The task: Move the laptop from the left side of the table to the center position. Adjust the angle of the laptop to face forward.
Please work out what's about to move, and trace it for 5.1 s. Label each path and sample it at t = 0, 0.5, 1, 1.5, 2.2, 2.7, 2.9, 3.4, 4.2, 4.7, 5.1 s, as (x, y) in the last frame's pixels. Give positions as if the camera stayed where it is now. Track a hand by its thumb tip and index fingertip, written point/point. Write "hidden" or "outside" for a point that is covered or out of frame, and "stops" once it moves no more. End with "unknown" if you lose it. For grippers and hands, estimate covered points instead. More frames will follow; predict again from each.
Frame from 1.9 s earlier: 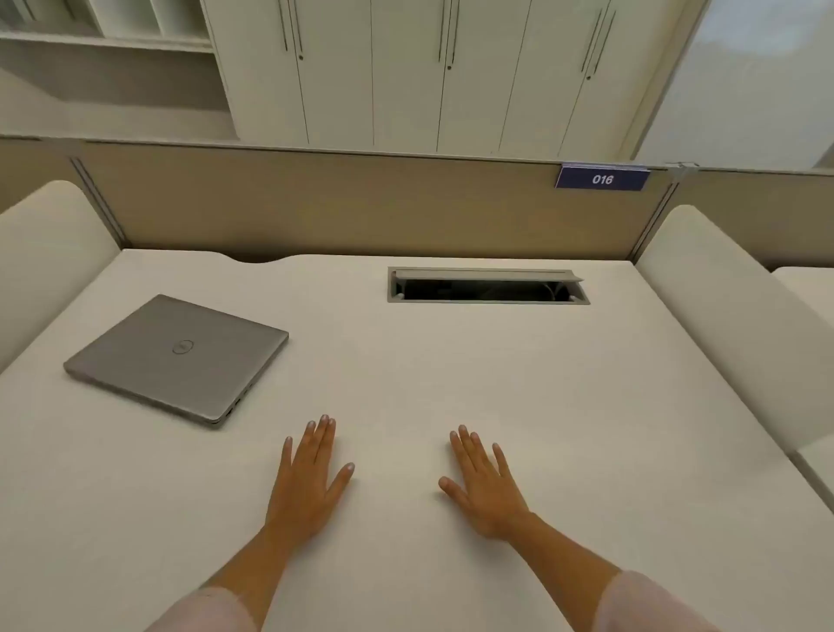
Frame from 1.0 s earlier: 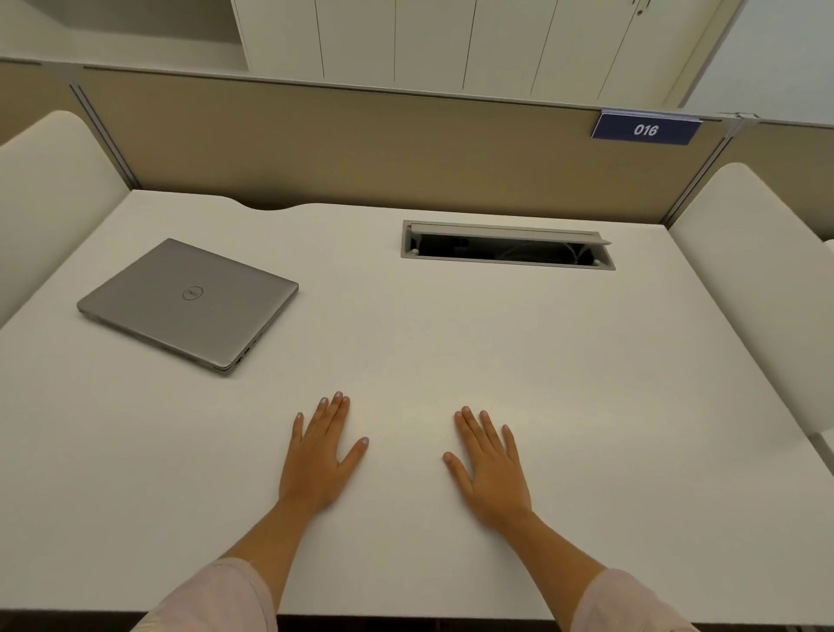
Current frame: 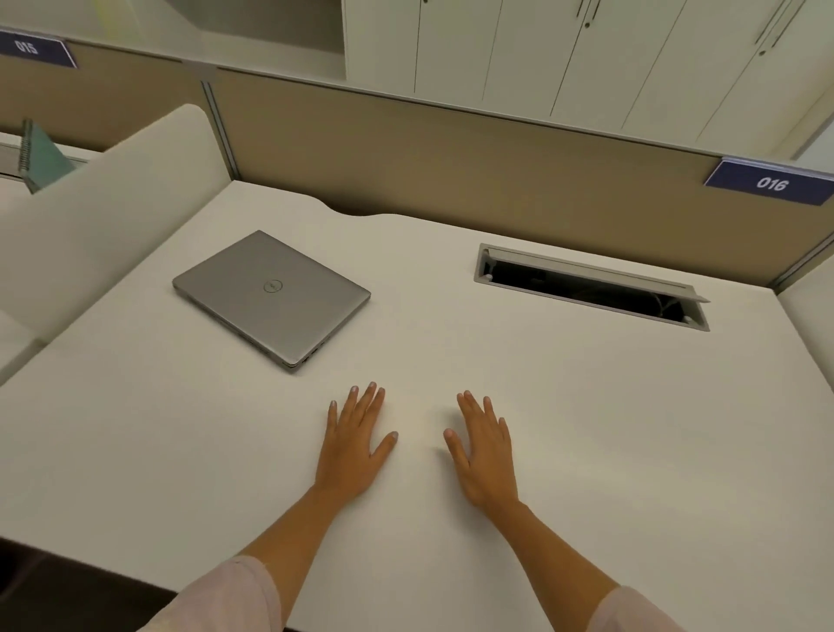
silver Dell laptop: (272, 287) (272, 287) (272, 287) (271, 286) (294, 304) (348, 340) (368, 355) (410, 380) (431, 380) stops
left hand: (392, 430)/(379, 387) (300, 360)/(280, 328) (278, 316)/(237, 302) (267, 286)/(222, 309) (255, 284)/(251, 331) (317, 316)/(300, 353) (344, 328)/(325, 370) (388, 328)/(365, 370) (381, 359)/(341, 357) (375, 408)/(321, 401) (370, 419)/(359, 442)
right hand: (450, 428)/(461, 393) (380, 363)/(395, 334) (347, 314)/(382, 284) (336, 306)/(358, 282) (361, 314)/(382, 325) (418, 366)/(438, 366) (437, 389)/(460, 389) (464, 458)/(493, 465) (488, 408)/(505, 413) (480, 351)/(506, 328) (472, 340)/(499, 318)

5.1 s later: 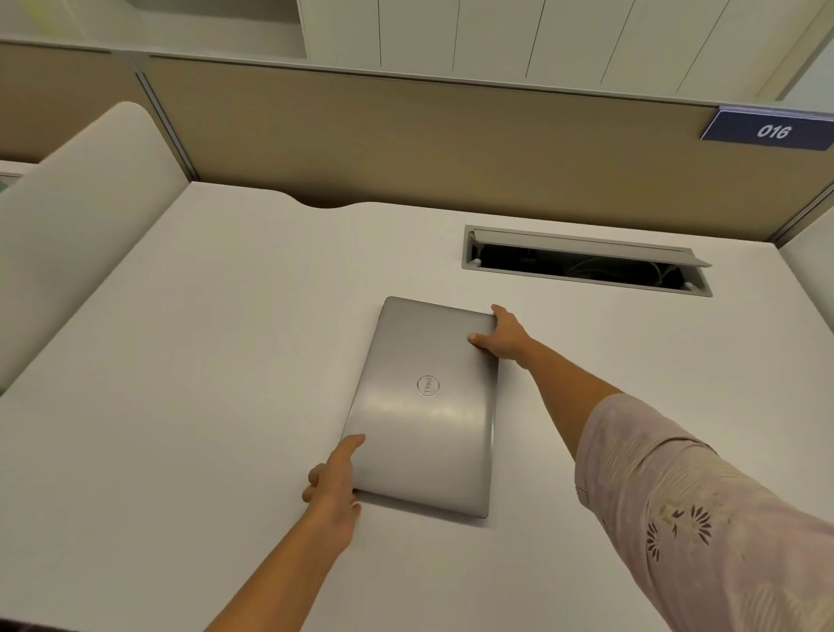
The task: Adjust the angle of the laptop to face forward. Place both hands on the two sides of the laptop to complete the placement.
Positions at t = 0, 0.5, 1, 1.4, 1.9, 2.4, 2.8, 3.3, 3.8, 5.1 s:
silver Dell laptop: (427, 386) (441, 392) (484, 397) (487, 397) (489, 398) (484, 391) (481, 382) (480, 375) (481, 378) (483, 369)
left hand: (367, 438)/(358, 461) (362, 388)/(363, 419) (411, 325)/(377, 356) (444, 389)/(397, 350) (472, 488)/(457, 433) (454, 473)/(446, 423) (439, 452)/(445, 401) (435, 437)/(440, 393) (460, 489)/(455, 432) (463, 484)/(454, 422)
right hand: (468, 335)/(495, 307) (493, 353)/(523, 338) (558, 406)/(600, 410) (567, 423)/(594, 406) (536, 462)/(540, 410) (524, 457)/(534, 416) (513, 452)/(525, 416) (517, 452)/(523, 416) (484, 492)/(504, 429) (484, 481)/(510, 421)

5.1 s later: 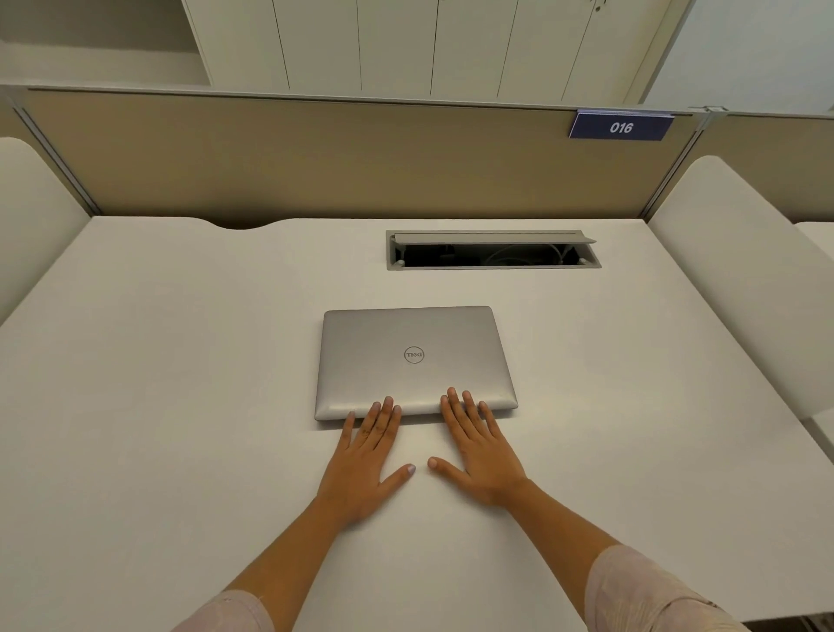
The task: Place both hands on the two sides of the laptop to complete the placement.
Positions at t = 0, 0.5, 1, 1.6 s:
left hand: (410, 462)/(395, 408) (414, 504)/(397, 447) (422, 530)/(398, 472) (421, 530)/(400, 473)
right hand: (429, 455)/(445, 396) (428, 517)/(437, 450) (430, 537)/(436, 469) (436, 534)/(437, 473)

